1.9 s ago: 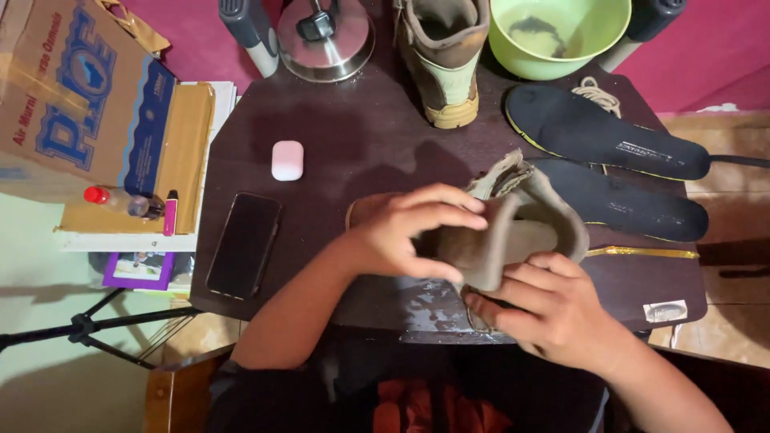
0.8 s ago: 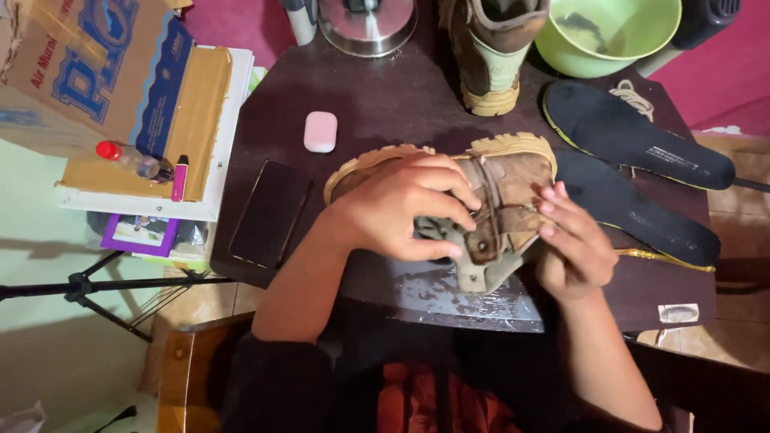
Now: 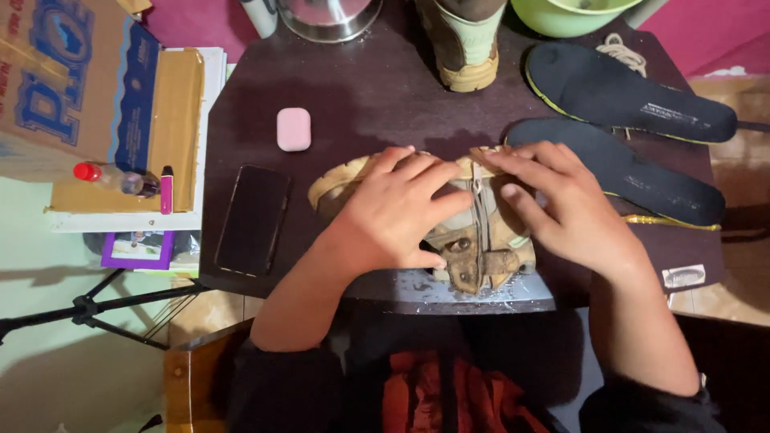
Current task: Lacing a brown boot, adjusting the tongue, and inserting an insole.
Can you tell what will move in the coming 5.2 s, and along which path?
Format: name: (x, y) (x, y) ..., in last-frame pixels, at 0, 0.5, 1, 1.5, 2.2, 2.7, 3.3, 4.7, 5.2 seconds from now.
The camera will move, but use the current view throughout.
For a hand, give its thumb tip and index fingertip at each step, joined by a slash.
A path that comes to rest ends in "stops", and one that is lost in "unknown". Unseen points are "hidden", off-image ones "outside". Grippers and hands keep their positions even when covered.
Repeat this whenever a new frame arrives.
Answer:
brown boot with side zipper: (455, 207) (459, 209) (448, 213) (455, 220) (459, 212) (452, 199) (452, 191) (457, 179) (458, 174)
left hand: (437, 263)/(460, 202) (448, 286)/(465, 205) (459, 168)/(458, 129) (499, 158)/(474, 160) (517, 157)/(466, 157) (503, 271)/(515, 240) (515, 256)/(516, 235) (483, 247)/(512, 173) (488, 199)/(498, 184)
right hand: (508, 188)/(482, 156) (508, 195)/(482, 152) (488, 190)/(498, 185) (514, 202)/(505, 191) (523, 273)/(528, 235) (522, 259)/(546, 271) (522, 262)/(514, 254) (533, 217)/(527, 190) (546, 200)/(528, 187)

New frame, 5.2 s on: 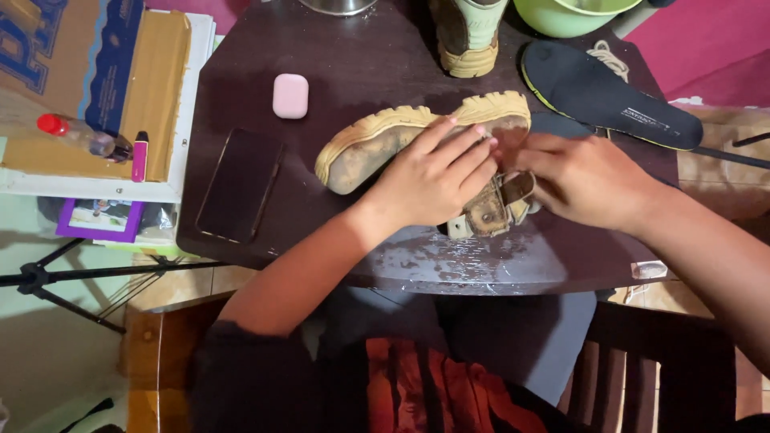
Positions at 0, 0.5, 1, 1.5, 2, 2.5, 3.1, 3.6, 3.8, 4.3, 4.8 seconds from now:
brown boot with side zipper: (451, 150) (451, 160) (449, 154) (460, 150) (467, 160) (467, 155) (484, 142) (479, 144) (476, 145) (467, 145) (463, 166)
left hand: (481, 173)/(491, 161) (467, 174)/(490, 175) (470, 217)/(539, 222) (490, 203)/(471, 208) (491, 194)/(478, 210) (468, 183)/(458, 200) (487, 207)/(499, 198) (503, 206)/(507, 213) (509, 210)/(510, 210) (475, 184)/(480, 181) (485, 171)/(493, 173)
right hand: (531, 184)/(516, 170) (537, 196)/(504, 189) (505, 197)/(501, 204) (504, 198)/(506, 198) (514, 229)/(508, 238) (555, 200)/(543, 182) (493, 242)/(502, 199) (507, 272)/(510, 264) (540, 285)/(535, 263) (497, 252)/(507, 212) (559, 211)/(555, 189)

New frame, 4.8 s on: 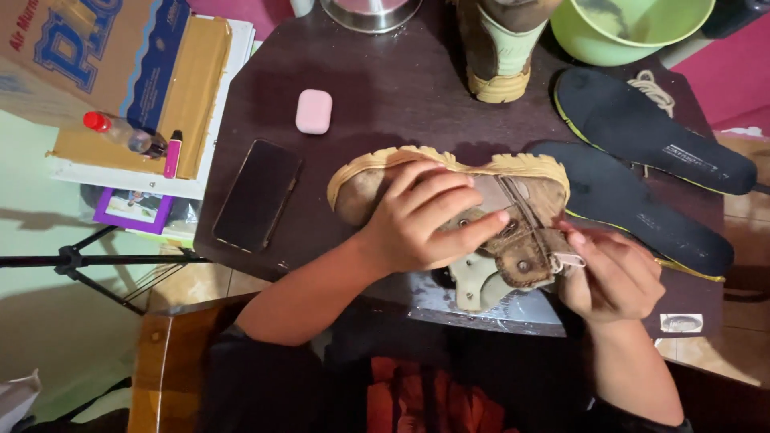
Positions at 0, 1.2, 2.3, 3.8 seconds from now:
brown boot with side zipper: (475, 204) (451, 202) (459, 203) (511, 224)
beige shoelace: (652, 91) hidden outside (573, 323)
left hand: (496, 215)/(504, 219) (422, 189)/(422, 117) (426, 202)/(448, 96) (564, 315)/(577, 298)
right hand: (576, 260)/(573, 236) (536, 73)/(530, 57) outside (673, 327)/(549, 245)

